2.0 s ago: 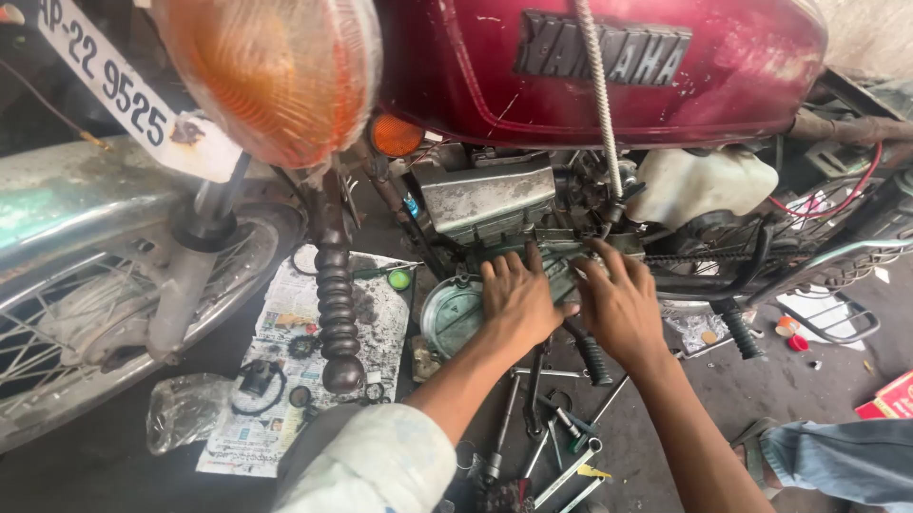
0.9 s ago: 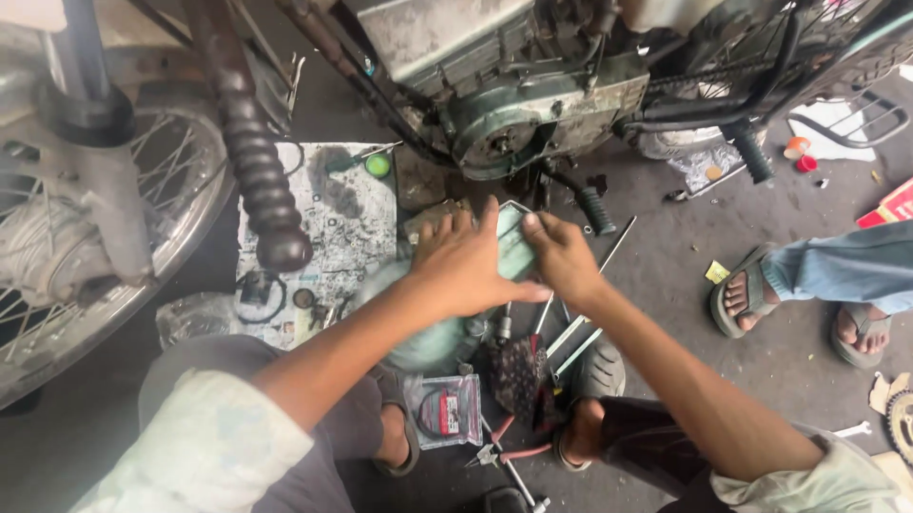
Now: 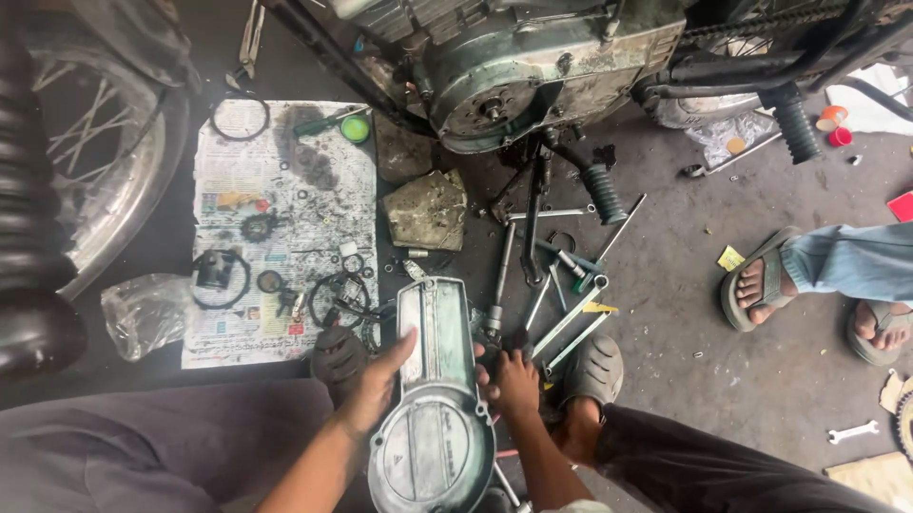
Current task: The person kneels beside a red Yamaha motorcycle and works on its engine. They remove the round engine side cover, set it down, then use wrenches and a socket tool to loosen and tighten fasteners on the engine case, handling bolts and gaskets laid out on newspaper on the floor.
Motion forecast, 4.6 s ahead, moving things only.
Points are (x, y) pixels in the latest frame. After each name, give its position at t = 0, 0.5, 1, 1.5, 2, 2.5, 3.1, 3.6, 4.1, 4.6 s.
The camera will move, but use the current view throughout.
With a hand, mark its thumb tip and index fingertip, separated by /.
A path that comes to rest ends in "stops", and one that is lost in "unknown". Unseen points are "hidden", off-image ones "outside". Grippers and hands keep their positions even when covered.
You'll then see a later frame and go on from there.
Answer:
silver engine side cover: (432, 406) (397, 399) (444, 411) (440, 412) (416, 426) (429, 402) (460, 421) (455, 416) (414, 326) (406, 279)
dark cleaning rag: (511, 373) (567, 353) (423, 458) (457, 395) (494, 427) (494, 464) (512, 396) (507, 462) outside (409, 500)
left hand: (407, 338)/(473, 347) (337, 284)/(466, 295) (405, 307)/(485, 315) (422, 290)/(486, 339) (434, 329)/(492, 348) (430, 302)/(497, 328) (460, 314)/(515, 297) (447, 286)/(535, 336) (343, 245)/(444, 198) (357, 206)/(413, 181)
right hand: (499, 376)/(503, 349) (625, 256)/(639, 244) (461, 373)/(450, 325) (476, 380)/(465, 339) (554, 472)/(468, 396) (512, 432)/(461, 363) (518, 342)/(508, 304) (512, 342)/(500, 296) (511, 381)/(499, 371) (423, 461)/(413, 411)

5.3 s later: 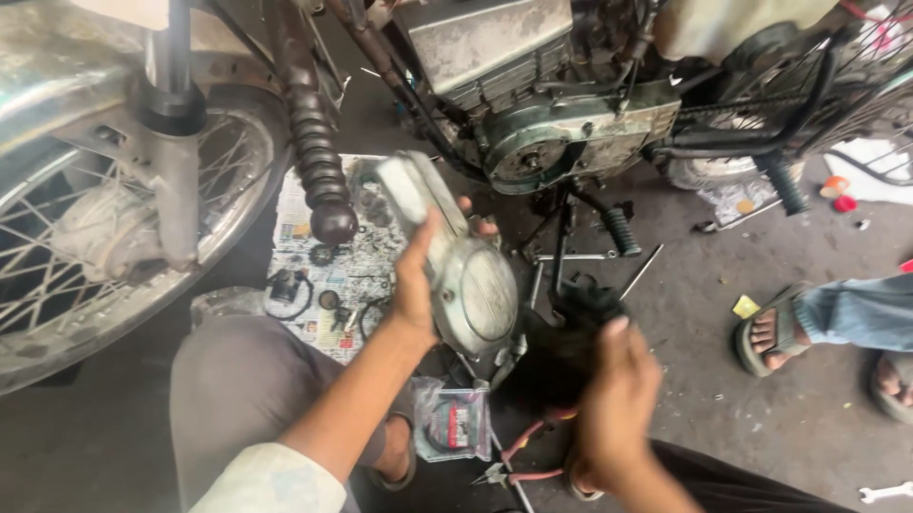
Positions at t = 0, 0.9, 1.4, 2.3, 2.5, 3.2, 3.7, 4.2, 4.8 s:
silver engine side cover: (456, 268) (474, 254) (482, 252) (518, 328) (533, 369) (477, 308) (491, 323) (497, 344) (494, 323)
dark cleaning rag: (559, 349) (468, 327) (491, 311) (558, 344) (541, 310) (500, 306) (531, 298) (536, 378) (629, 308)
left hand: (425, 211)/(472, 206) (472, 238)/(487, 225) (500, 254)/(511, 237) (515, 275)/(538, 289) (522, 285)/(556, 304) (455, 245)/(522, 277) (487, 260)/(522, 276) (494, 291)/(542, 303) (478, 270)/(533, 274)
right hand: (609, 322)/(570, 320) (460, 343)/(457, 297) (486, 335)/(493, 291) (584, 269)/(588, 251) (556, 246)/(576, 225) (494, 365)/(494, 322) (536, 321)/(543, 301) (523, 325)/(513, 314) (663, 282)/(622, 278)

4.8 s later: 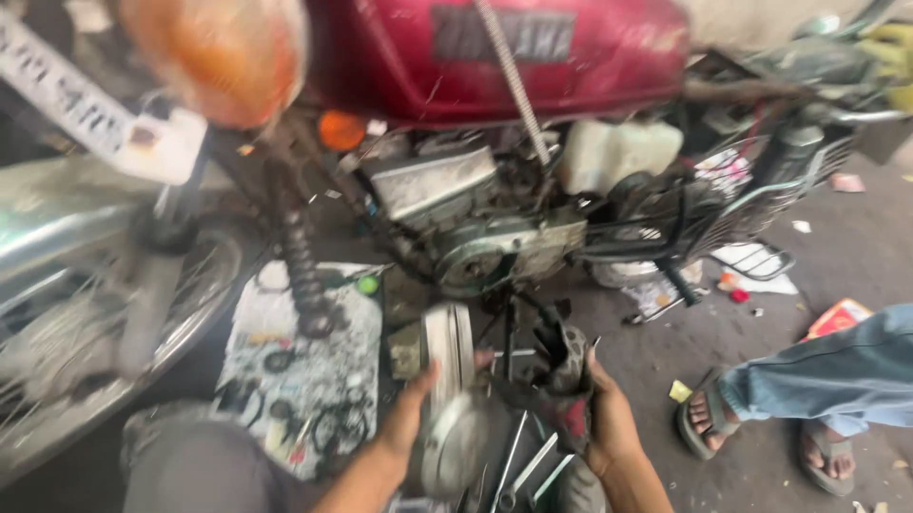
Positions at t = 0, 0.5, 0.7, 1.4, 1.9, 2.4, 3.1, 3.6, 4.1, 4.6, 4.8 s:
silver engine side cover: (452, 406) (467, 413) (468, 408) (469, 439) (450, 413) (478, 374) (453, 357) (465, 390) (455, 383) (446, 385) (472, 418)
dark cleaning rag: (568, 382) (485, 428) (470, 447) (475, 402) (475, 371) (450, 427) (484, 390) (494, 390) (545, 423) (438, 461) (585, 364)
left hand: (435, 360)/(482, 359) (462, 392)/(501, 394) (463, 383)/(505, 398) (452, 371)/(493, 375) (424, 347)/(479, 353) (437, 361)/(493, 353) (437, 342)/(480, 332) (452, 349)/(476, 340) (390, 323)/(452, 313) (402, 328)/(444, 316) (447, 356)/(486, 339)
right hand: (590, 356)/(558, 356) (506, 385)/(511, 364) (492, 403)/(499, 372) (473, 365)/(493, 325) (489, 390)/(481, 343) (452, 427)/(474, 373) (492, 437)/(508, 390) (501, 392)/(480, 372) (530, 376)/(515, 402) outside/(446, 470) (566, 378)/(566, 361)

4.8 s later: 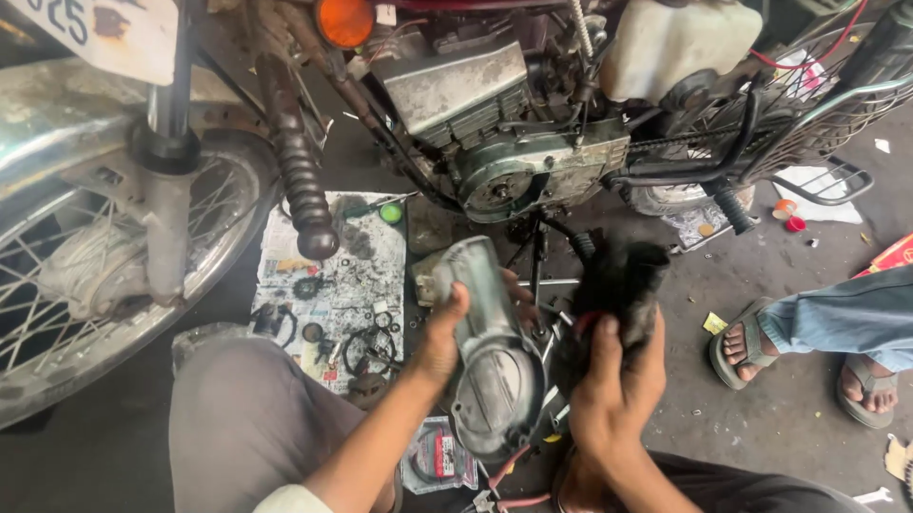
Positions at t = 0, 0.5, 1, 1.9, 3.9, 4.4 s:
silver engine side cover: (489, 353) (451, 314) (459, 320) (457, 311) (455, 301) (449, 284)
dark cleaning rag: (616, 306) (468, 391) (537, 337) (516, 324) hidden hidden
left hand: (464, 289)/(509, 275) (392, 245)/(459, 243) (406, 243)/(467, 242) (440, 264)/(465, 241) (439, 193)/(467, 228) (415, 184)/(455, 215)
right hand: (593, 320)/(595, 303) (513, 431)/(474, 403) (564, 322)/(544, 318) (499, 332)/(505, 313) (501, 446)/(502, 435) (547, 165)/(555, 158)

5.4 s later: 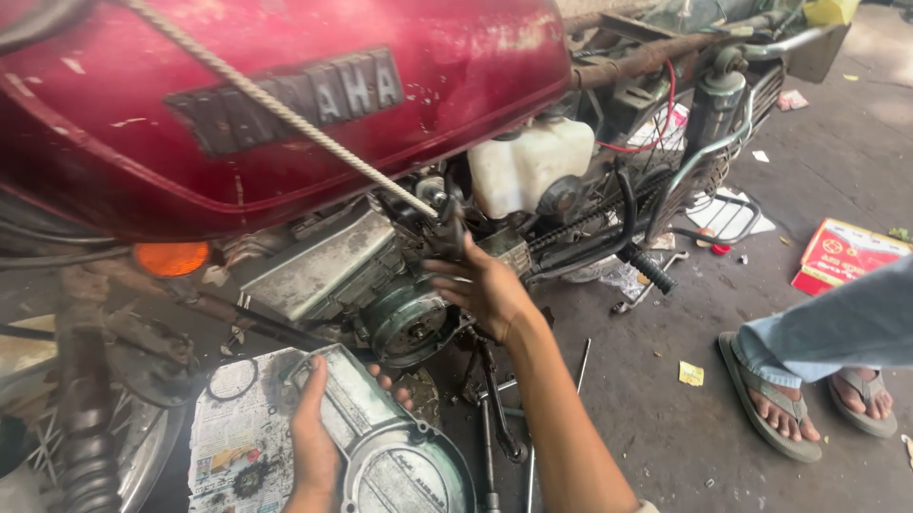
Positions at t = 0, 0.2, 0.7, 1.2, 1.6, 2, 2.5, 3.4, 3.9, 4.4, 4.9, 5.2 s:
silver engine side cover: (378, 449) (380, 437) (371, 434) (370, 426) (374, 430) (383, 431) (382, 442) (381, 431) (390, 427) (382, 445) outside outside
black rubber fuel hose: (435, 262) (435, 273) (457, 229) (474, 213) (479, 203) (464, 207) (465, 202) (466, 203) (467, 208) (458, 201) (449, 195) (449, 195)
left hand: (315, 359)/(366, 369) (318, 357)/(369, 367) (295, 359)/(360, 364) (282, 363)/(354, 357) (289, 384)/(354, 361) (297, 384)/(364, 361) (290, 390)/(362, 361) (288, 369)/(348, 353) (329, 333)/(413, 353) (313, 329)/(401, 351) (331, 389)/(417, 407) (389, 406)/(448, 428)
right hand: (468, 242)/(445, 251) (413, 286)/(421, 281) (441, 226)/(426, 234) (469, 205)/(465, 195) (484, 185)/(478, 184) (473, 176)/(465, 183) (471, 174)/(468, 180) (469, 166)/(462, 174) (467, 183)/(460, 181) (450, 210)/(440, 215) (569, 501)/(563, 468) outside/(584, 486)

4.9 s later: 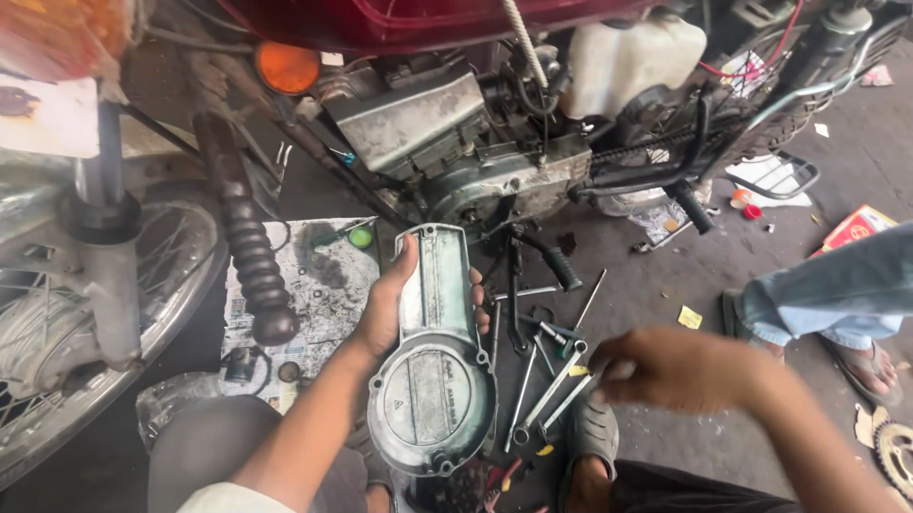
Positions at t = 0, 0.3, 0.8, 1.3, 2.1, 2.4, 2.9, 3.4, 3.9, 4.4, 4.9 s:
silver engine side cover: (432, 359) (445, 381) (424, 364) (486, 398) (493, 295) (517, 308) (535, 277) (519, 214) (520, 209) stops
left hand: (402, 237)/(472, 278) (434, 279)/(480, 316) (393, 270)/(433, 290) (505, 350)/(523, 353) (418, 270)/(445, 269) (472, 328)/(468, 294) (486, 294)/(461, 270) (490, 243)/(460, 234) (492, 239)/(460, 230) (491, 237)/(455, 242) (504, 203)/(475, 226)
right hand: (589, 394)/(583, 371) (564, 426)/(577, 405) (533, 448)/(540, 433) (542, 357)/(544, 340) (596, 345)/(583, 320) (602, 331)/(591, 329) (598, 268)/(605, 251) (575, 182)/(589, 182) stops

